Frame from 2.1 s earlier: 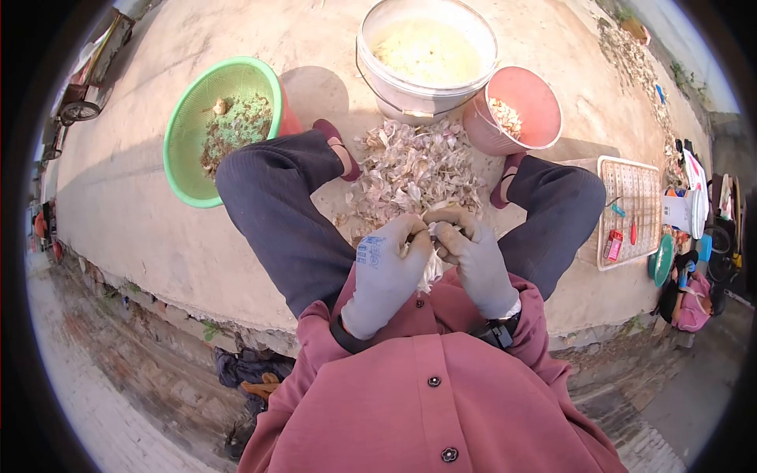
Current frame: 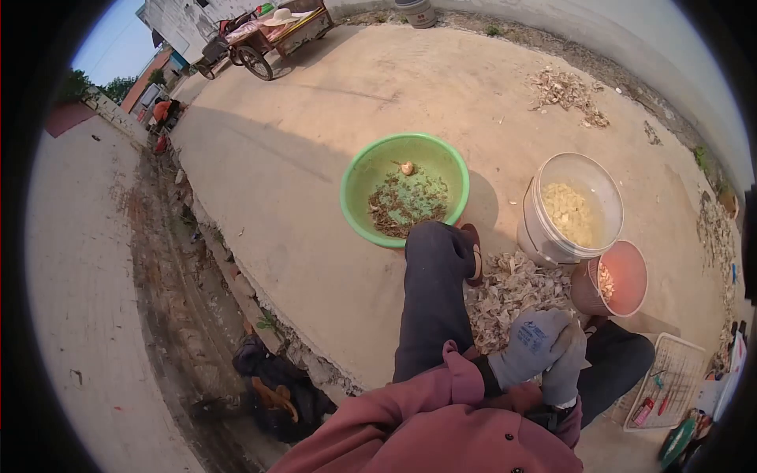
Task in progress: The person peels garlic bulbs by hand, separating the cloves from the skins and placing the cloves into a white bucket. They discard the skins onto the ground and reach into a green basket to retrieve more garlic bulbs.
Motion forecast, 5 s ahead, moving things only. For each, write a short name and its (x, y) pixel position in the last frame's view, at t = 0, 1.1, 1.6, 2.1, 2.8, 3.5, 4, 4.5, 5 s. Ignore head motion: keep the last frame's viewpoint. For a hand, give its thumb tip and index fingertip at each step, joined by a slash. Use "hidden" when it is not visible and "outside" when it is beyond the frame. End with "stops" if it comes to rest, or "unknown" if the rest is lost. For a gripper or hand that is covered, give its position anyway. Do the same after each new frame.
partly peeled garlic cloves: hidden (540, 335) (539, 348) (543, 352) (554, 360) (551, 348) (546, 344) (533, 345) (533, 348)
left hand: (569, 332)/(567, 320) (545, 320)/(552, 324) (542, 338)/(545, 331) (541, 346)/(544, 342) (544, 323)/(549, 329) (546, 339)/(548, 334) (536, 345)/(544, 334) (526, 350)/(534, 335) (533, 351)/(537, 340)
right hand: (553, 336)/(566, 314) (557, 335)/(572, 323) (547, 352)/(553, 335) (549, 354)/(548, 341) (562, 352)/(543, 352) (563, 340)/(544, 343) (552, 347)/(540, 339) (538, 350)/(529, 345) (537, 354)/(524, 349)

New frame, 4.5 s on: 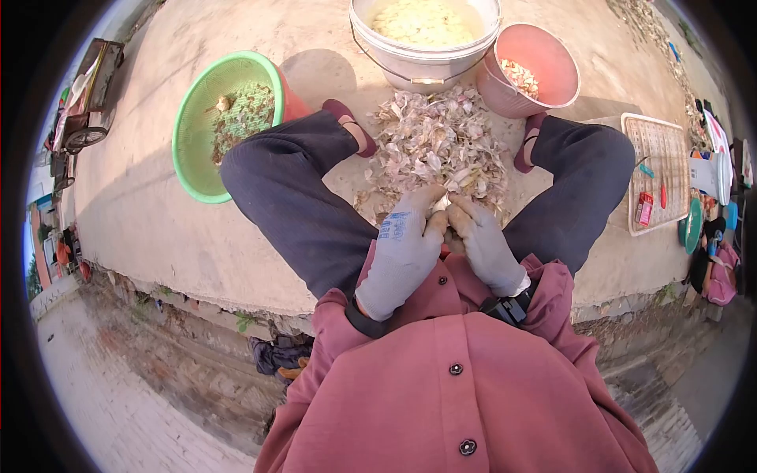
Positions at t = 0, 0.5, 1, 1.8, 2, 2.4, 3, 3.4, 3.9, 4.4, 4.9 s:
partly peeled garlic cloves: (442, 203) (446, 206) (442, 213) (448, 210) (452, 213) (451, 212) (451, 221) (452, 215) (462, 233) (481, 200) (489, 179)
left hand: (436, 215)/(438, 189) (445, 213)/(443, 195) (442, 220)/(440, 204) (440, 216)/(435, 203) (436, 217)/(432, 208) (440, 217)/(448, 195) (435, 212)/(437, 205) (430, 211)/(429, 207) (410, 193)/(411, 192) (416, 191)/(420, 171) (369, 154)/(360, 162)
right hand: (451, 208)/(439, 204) (457, 211)/(438, 210) (452, 213)/(434, 208) (459, 203)/(445, 219) (451, 213)/(439, 215) (449, 218)/(435, 214) (455, 209)/(441, 223) (439, 223)/(430, 215) (452, 218)/(437, 222) (510, 171)/(467, 164) (495, 155)/(474, 148)

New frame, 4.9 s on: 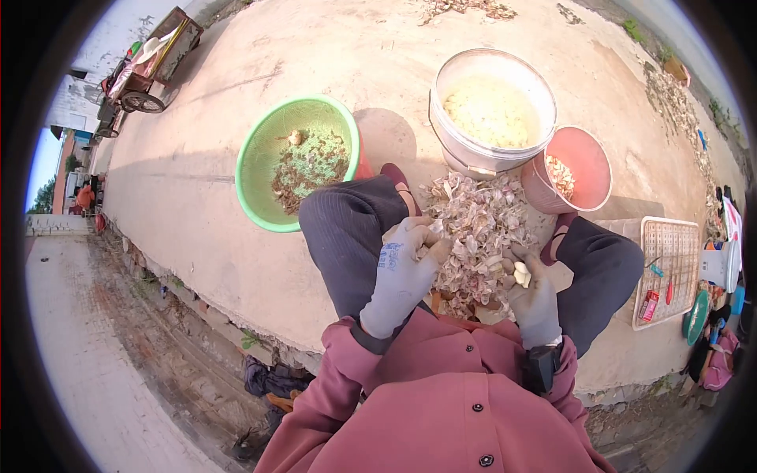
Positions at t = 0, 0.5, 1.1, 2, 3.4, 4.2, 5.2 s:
whole garlic bulb with stem: (295, 137) (295, 137) (314, 126) hidden (486, 278) (477, 269) (479, 273)
left hand: (441, 242)/(431, 245) (282, 149)/(279, 153) (319, 127)/(306, 124) (498, 291)/(508, 268) (476, 251)/(479, 250) (479, 257)/(477, 250) (480, 249)/(486, 248)
right hand: (531, 255)/(515, 247) (549, 104)/(546, 97) (494, 234)/(486, 225) (518, 290)/(514, 274) (507, 291)/(505, 276) (486, 273)/(488, 279) (493, 272)/(498, 256)

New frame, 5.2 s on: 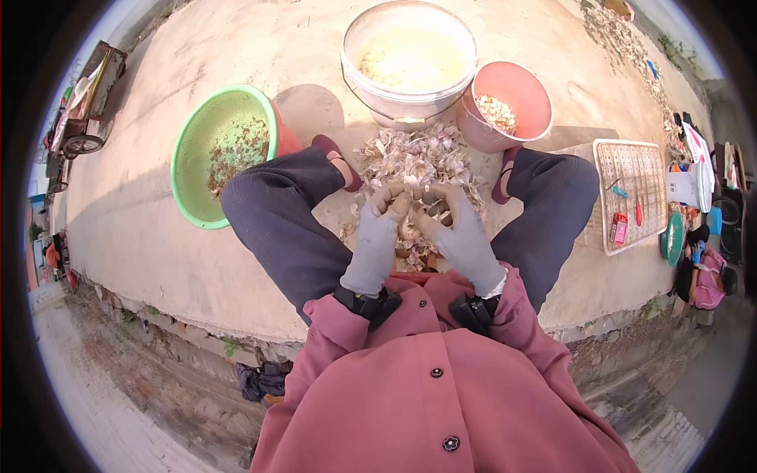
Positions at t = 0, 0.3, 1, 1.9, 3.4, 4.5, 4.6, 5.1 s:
whole garlic bulb with stem: (409, 219) (417, 221) (413, 220) (418, 235) (418, 235) (424, 235) (425, 239) (420, 229)
left hand: (404, 192)/(413, 191) (419, 204)/(422, 191) (422, 231)/(412, 196) (427, 251)/(422, 218) (418, 254)/(412, 211) (430, 256)/(419, 212) (429, 256)/(417, 209) (411, 244)/(417, 208)
right hand: (423, 214)/(426, 197) (421, 221)/(421, 209) (434, 211)/(429, 207) (433, 232)/(425, 224) (438, 196)/(439, 202) (436, 209)/(438, 212) (435, 210)/(437, 213) (452, 220)/(450, 209)

